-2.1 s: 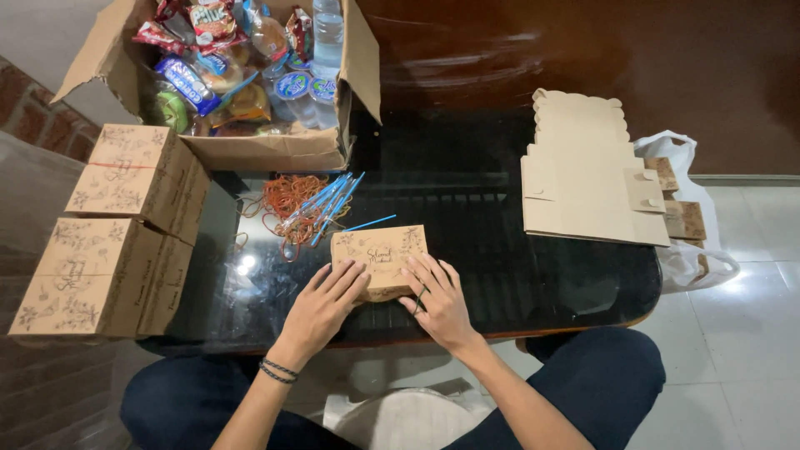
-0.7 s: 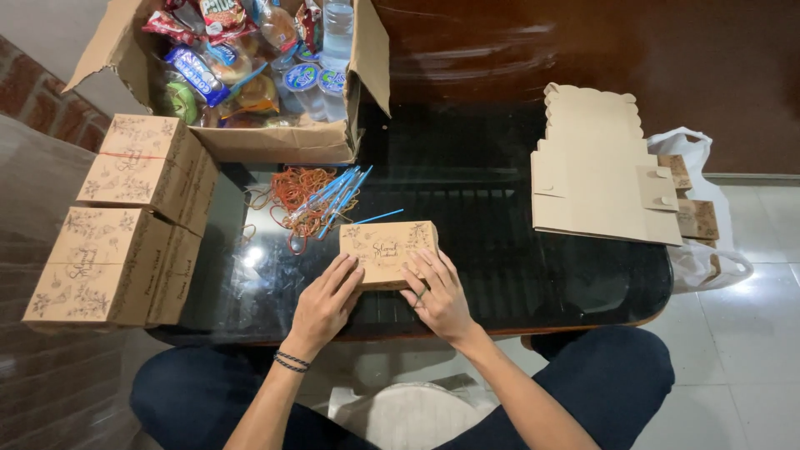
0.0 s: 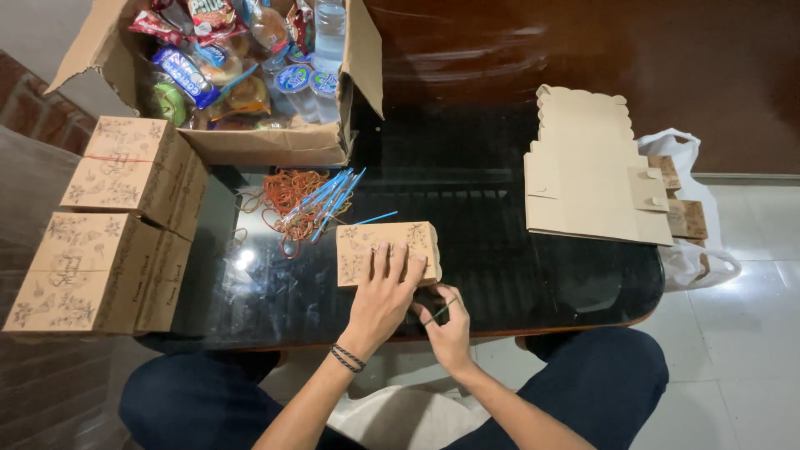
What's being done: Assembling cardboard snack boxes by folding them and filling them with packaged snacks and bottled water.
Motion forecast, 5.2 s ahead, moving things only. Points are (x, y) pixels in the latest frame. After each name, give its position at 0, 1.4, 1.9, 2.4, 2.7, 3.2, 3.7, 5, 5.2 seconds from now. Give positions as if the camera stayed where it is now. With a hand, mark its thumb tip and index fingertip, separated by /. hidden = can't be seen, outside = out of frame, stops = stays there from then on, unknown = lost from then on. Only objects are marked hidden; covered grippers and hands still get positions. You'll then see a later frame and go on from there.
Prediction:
printed kraft snack box: (386, 254) (384, 253) (391, 256) (391, 256) (391, 256) (391, 264) (372, 264) (395, 258) (399, 258)
green rubber band: (441, 310) (453, 294) (462, 285) (439, 249) (431, 259) (405, 261) (393, 259) (416, 242) (421, 240)
left hand: (410, 285)/(420, 257) (418, 289)/(422, 265) (456, 294)/(456, 293) (411, 214)/(413, 212) (405, 214)/(410, 218) (412, 226)/(418, 231) (385, 215)/(407, 215) (402, 209)/(414, 222) (396, 209)/(409, 217)
right hand: (416, 304)/(431, 287) (433, 284)/(453, 253) (434, 279)/(455, 239) (413, 318)/(450, 280) (409, 310)/(436, 314) (389, 294)/(426, 283) (373, 302)/(411, 275) (408, 284)/(421, 256) (425, 269)/(424, 255)

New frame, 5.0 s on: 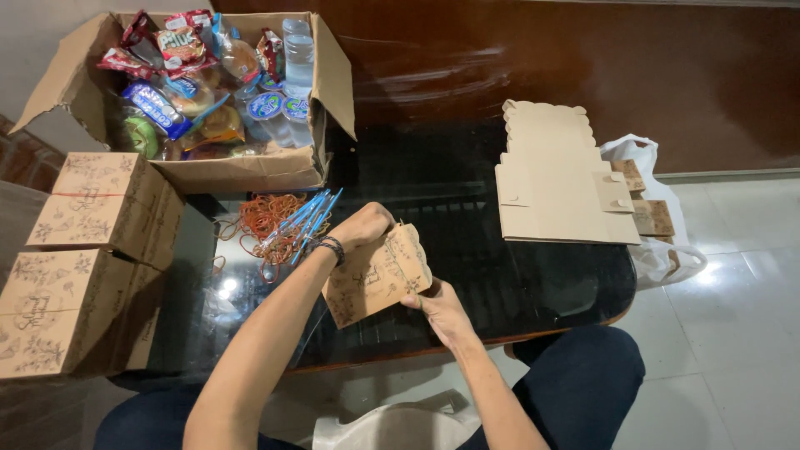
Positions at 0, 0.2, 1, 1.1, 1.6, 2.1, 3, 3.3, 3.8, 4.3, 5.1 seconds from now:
printed kraft snack box: (376, 275) (380, 275) (384, 270) (383, 268) (383, 268) (386, 269) (390, 271) (394, 275) (394, 275) (395, 276) (407, 275)
green rubber band: (396, 259) (402, 256) (385, 244) (382, 240) (382, 243) (384, 240) (388, 250) (393, 260) (393, 266) (396, 269) (407, 272)
left hand: (381, 227)/(394, 239) (376, 227)/(389, 235) (365, 240)/(365, 233) (363, 254)/(345, 235) (372, 269)/(351, 236) (361, 278)/(353, 241) (359, 280)/(357, 252) (360, 282)/(364, 269) (357, 283)/(365, 275) (371, 279)/(366, 265) (396, 310)/(375, 280)
right hand: (390, 300)/(402, 272) (406, 284)/(405, 271) (393, 242)/(398, 248) (389, 239)/(398, 241) (395, 241)/(401, 233) (407, 284)/(405, 240) (418, 280)/(416, 249) (429, 277)/(424, 261) (435, 278)/(425, 267) (428, 276)/(419, 269) (419, 272)/(428, 254)

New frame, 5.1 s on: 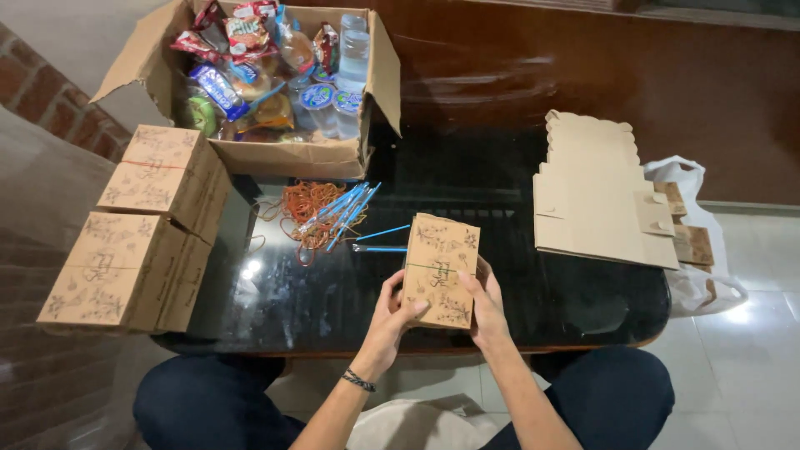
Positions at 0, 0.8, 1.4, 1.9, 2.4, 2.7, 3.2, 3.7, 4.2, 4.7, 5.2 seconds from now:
printed kraft snack box: (441, 270) (315, 218) (135, 145) stops
green rubber band: (441, 267) (311, 214) (129, 123) (126, 123) stops
bunch of blue straws: (344, 211) (344, 211) (344, 211) (344, 211) (344, 211) (344, 211) (344, 211) (344, 211) (344, 211) (353, 206) (347, 189)
pile of orange rubber bands: (310, 207) (310, 207) (310, 207) (310, 207) (310, 207) (310, 207) (310, 207) (310, 207) (310, 207) (310, 207) (296, 194)
left hand: (429, 302)/(408, 272) (294, 254)/(294, 221) (91, 145)/(88, 150) (91, 140)/(82, 155) (96, 142)/(94, 161) (97, 141)/(65, 141) (159, 157)/(55, 108) (153, 178)/(70, 127) (222, 185)/(208, 152) (380, 241)/(384, 233) (334, 206)/(339, 202)
right hand: (454, 268)/(463, 252) (431, 280)/(442, 262) (434, 278)/(439, 262) stops

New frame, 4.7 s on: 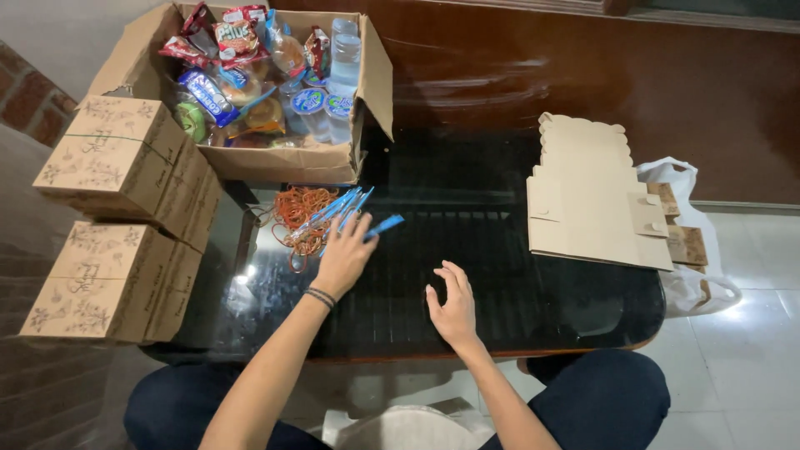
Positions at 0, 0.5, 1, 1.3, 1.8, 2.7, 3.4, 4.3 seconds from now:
bunch of blue straws: (342, 212) (337, 194) (343, 203) (335, 211) stops
pile of orange rubber bands: (302, 214) (285, 200) (294, 205) (298, 212) stops
left hand: (371, 246)/(375, 238) (325, 211)/(330, 207) (337, 238)/(336, 232) (376, 289)/(382, 279) (368, 294)/(376, 275) stops
right hand: (430, 287)/(434, 273) (430, 286)/(435, 273) (431, 285)/(436, 272) (443, 284)/(447, 268) (526, 244)/(557, 229) (528, 242)/(555, 230) (548, 210)/(548, 214) (583, 196)/(580, 195)

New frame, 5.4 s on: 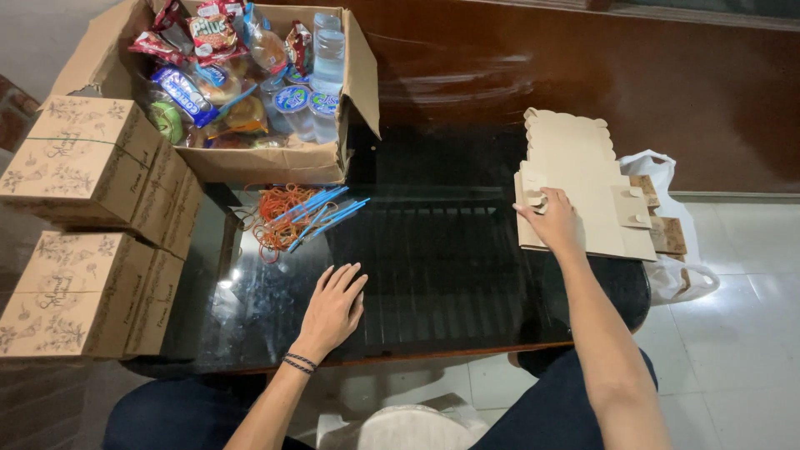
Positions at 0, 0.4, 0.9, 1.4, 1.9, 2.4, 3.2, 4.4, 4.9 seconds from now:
flat scalloped cardboard box blank: (576, 188) (578, 188) (577, 189) (578, 186) (601, 169) (622, 134) (416, 235) (422, 227) (419, 228)
left hand: (357, 296)/(366, 279) (357, 296)/(366, 279) (358, 296)/(366, 279) (357, 295)/(365, 279) (358, 295)/(366, 278) (361, 295)/(365, 276) (354, 304)/(361, 282) (378, 305)/(372, 276) (401, 316)/(394, 282)
right hand: (515, 207)/(540, 191) (528, 202)/(540, 192) (565, 195)/(567, 195) (562, 197)/(563, 210) (609, 176)/(607, 188) (634, 145)/(637, 175) (404, 288)/(416, 259) (481, 292)/(499, 281) (473, 294)/(503, 278)

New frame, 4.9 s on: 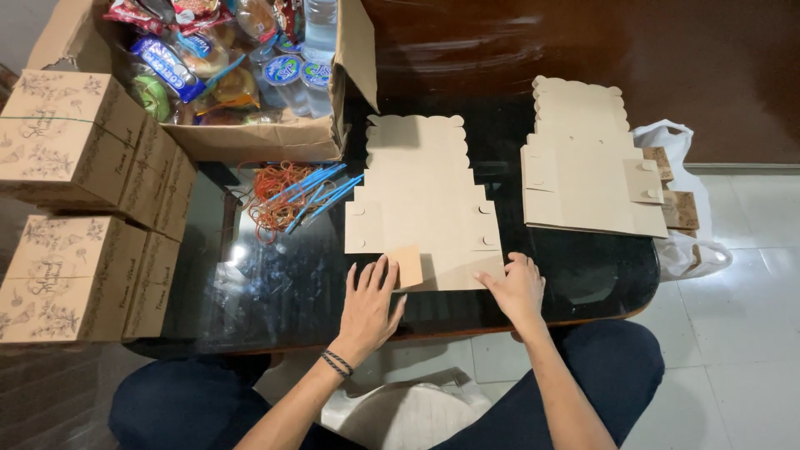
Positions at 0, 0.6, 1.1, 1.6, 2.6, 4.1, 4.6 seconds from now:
left hand: (404, 298)/(395, 263) (404, 296)/(396, 271) (403, 298)/(395, 272) (401, 297)/(395, 271) (409, 292)/(408, 277) (421, 335)/(409, 300) (411, 336)/(392, 287)
right hand: (477, 274)/(508, 258) (472, 284)/(510, 269) (458, 301)/(486, 277) (502, 275)/(510, 261) (434, 295)/(446, 271) (428, 288)/(420, 265) (420, 295)/(420, 266)

